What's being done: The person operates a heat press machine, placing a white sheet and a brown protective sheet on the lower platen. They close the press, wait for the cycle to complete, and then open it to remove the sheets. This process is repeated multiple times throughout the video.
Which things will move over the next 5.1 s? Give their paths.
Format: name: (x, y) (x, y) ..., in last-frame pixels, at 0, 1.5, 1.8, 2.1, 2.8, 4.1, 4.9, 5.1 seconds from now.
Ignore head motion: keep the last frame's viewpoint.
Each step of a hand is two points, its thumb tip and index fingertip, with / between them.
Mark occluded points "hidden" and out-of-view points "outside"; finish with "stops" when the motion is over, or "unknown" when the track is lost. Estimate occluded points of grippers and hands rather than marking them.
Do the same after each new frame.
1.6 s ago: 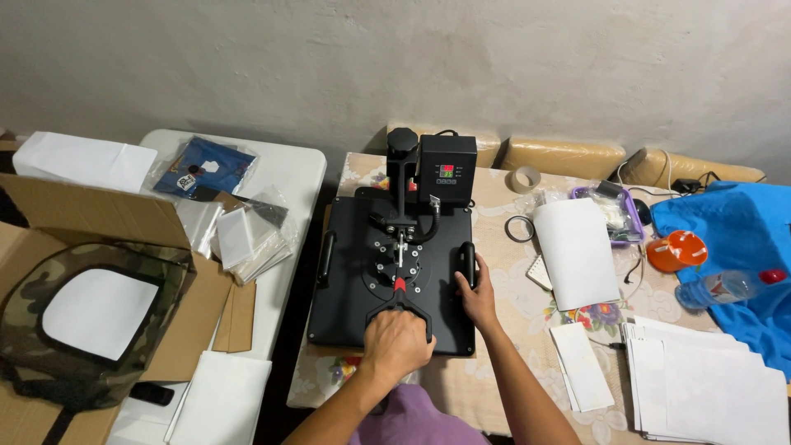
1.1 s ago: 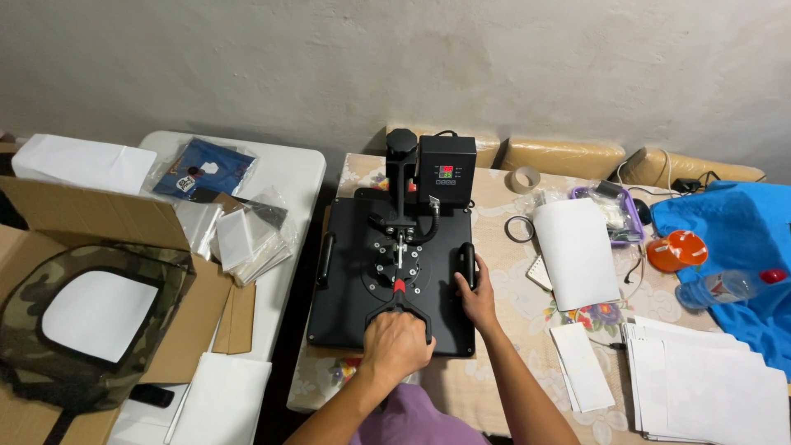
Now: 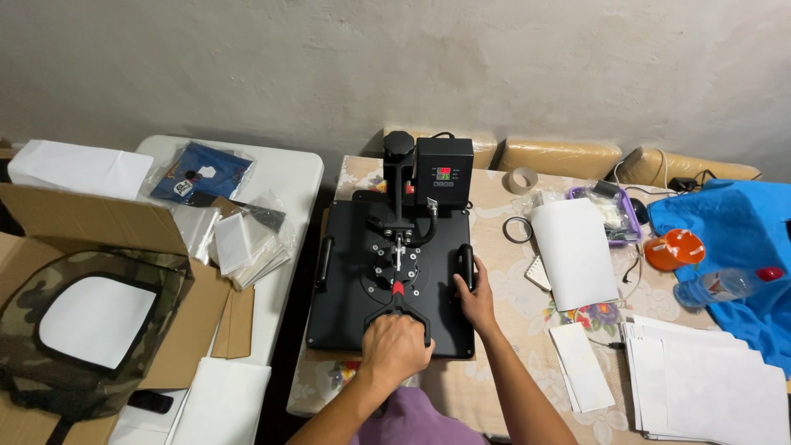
black swing-away heat press: (392, 269) (393, 268) (393, 267) (393, 266) (393, 264) (311, 186) stops
brown protective sheet: hidden hidden hidden hidden hidden (388, 285) (469, 306) (485, 325)
left hand: (430, 339)/(412, 340) (418, 347)/(413, 340) (419, 324)/(423, 320) (424, 280)/(428, 262) (430, 163)/(413, 133) (318, 316)/(312, 310) (402, 333)/(400, 324) (461, 356)/(462, 343)
right hand: (456, 275)/(473, 254) (456, 275)/(472, 255) (456, 274)/(472, 253) (456, 272)/(475, 252) (449, 275)/(474, 254) (467, 328)/(469, 327) (561, 330)/(563, 329) (544, 366)/(538, 345)

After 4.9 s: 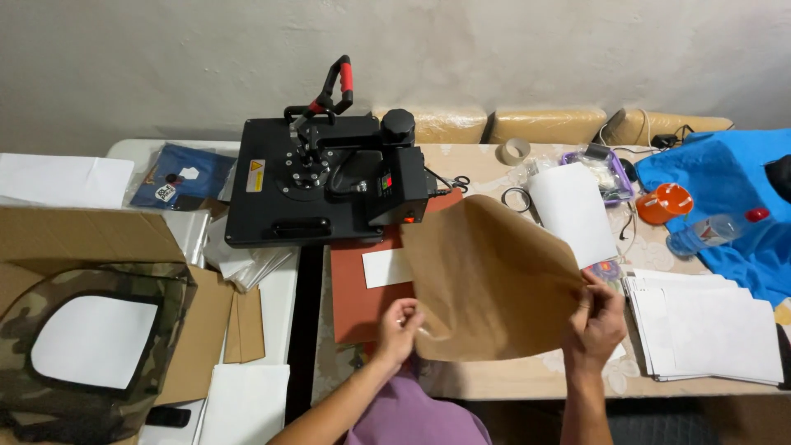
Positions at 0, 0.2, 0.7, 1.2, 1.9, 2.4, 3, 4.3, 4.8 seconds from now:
brown protective sheet: (492, 278) (512, 294) (485, 309) (509, 303) (535, 300) (535, 300) (534, 303) (418, 293) (416, 318)
small white rectangular sheet: (389, 266) (389, 266) (389, 266) (404, 263) (396, 270) (409, 262) (407, 263) hidden hidden
left hand: (422, 314)/(419, 305) (483, 329)/(483, 316) (422, 319)/(421, 321) (378, 276)/(363, 278) (372, 281)/(368, 282) (380, 309)/(377, 313) (393, 336)/(386, 342) (358, 356)/(351, 352) (349, 384)/(344, 376)
right hand: (589, 289)/(590, 287) (584, 324)/(577, 305) (486, 390)/(489, 378) (495, 351)/(527, 318) (418, 315)/(429, 274) (405, 274)/(409, 282) (566, 347)/(569, 375) (398, 372)/(411, 372) (488, 331)/(484, 324)

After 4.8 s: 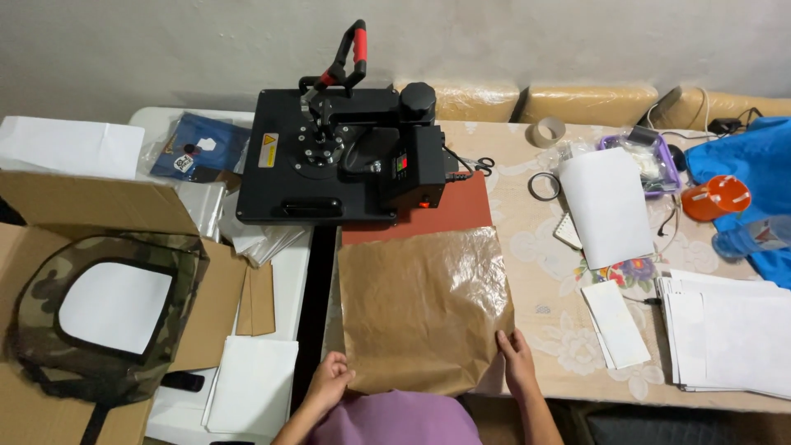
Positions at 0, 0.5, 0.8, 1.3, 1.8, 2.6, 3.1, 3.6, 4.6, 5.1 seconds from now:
black swing-away heat press: (320, 153) (320, 153) (320, 153) (320, 153) (320, 153) (318, 157) (349, 218) (418, 238) stops
brown protective sheet: (424, 311) (415, 261) (417, 255) (421, 235) (417, 254) (416, 256) (457, 262) hidden hidden hidden
left hand: (354, 370)/(350, 362) (344, 302)/(326, 293) (343, 295)/(333, 281) (333, 249)/(320, 238) (343, 299)/(332, 287) (317, 221)/(305, 199) (424, 284)/(398, 248) (364, 246)/(356, 225) (349, 253)/(333, 230) (350, 274)/(333, 251)
right hand: (499, 331)/(496, 322) (487, 266)/(508, 257) (502, 280)/(512, 268) (519, 231)/(530, 219) (497, 299)/(506, 281) (372, 359)/(358, 325) (383, 374)/(380, 370) (473, 266)/(480, 252) (457, 178)/(481, 144) (492, 237)/(510, 216)

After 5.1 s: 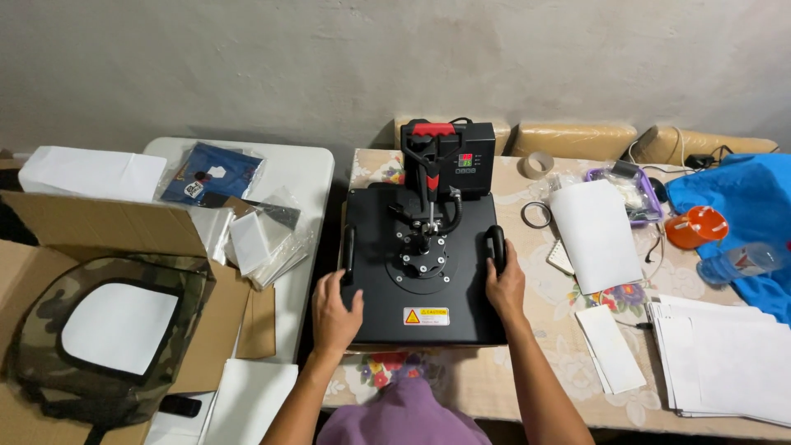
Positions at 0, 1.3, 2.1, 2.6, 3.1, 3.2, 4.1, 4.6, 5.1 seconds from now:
left hand: (358, 292)/(343, 270) (468, 131)/(447, 133) (467, 143)/(449, 136) (468, 142)/(450, 136) (467, 142)/(450, 136) (467, 142)/(450, 136) (475, 204)/(462, 181) (460, 339)/(450, 332) (468, 327)/(456, 332)

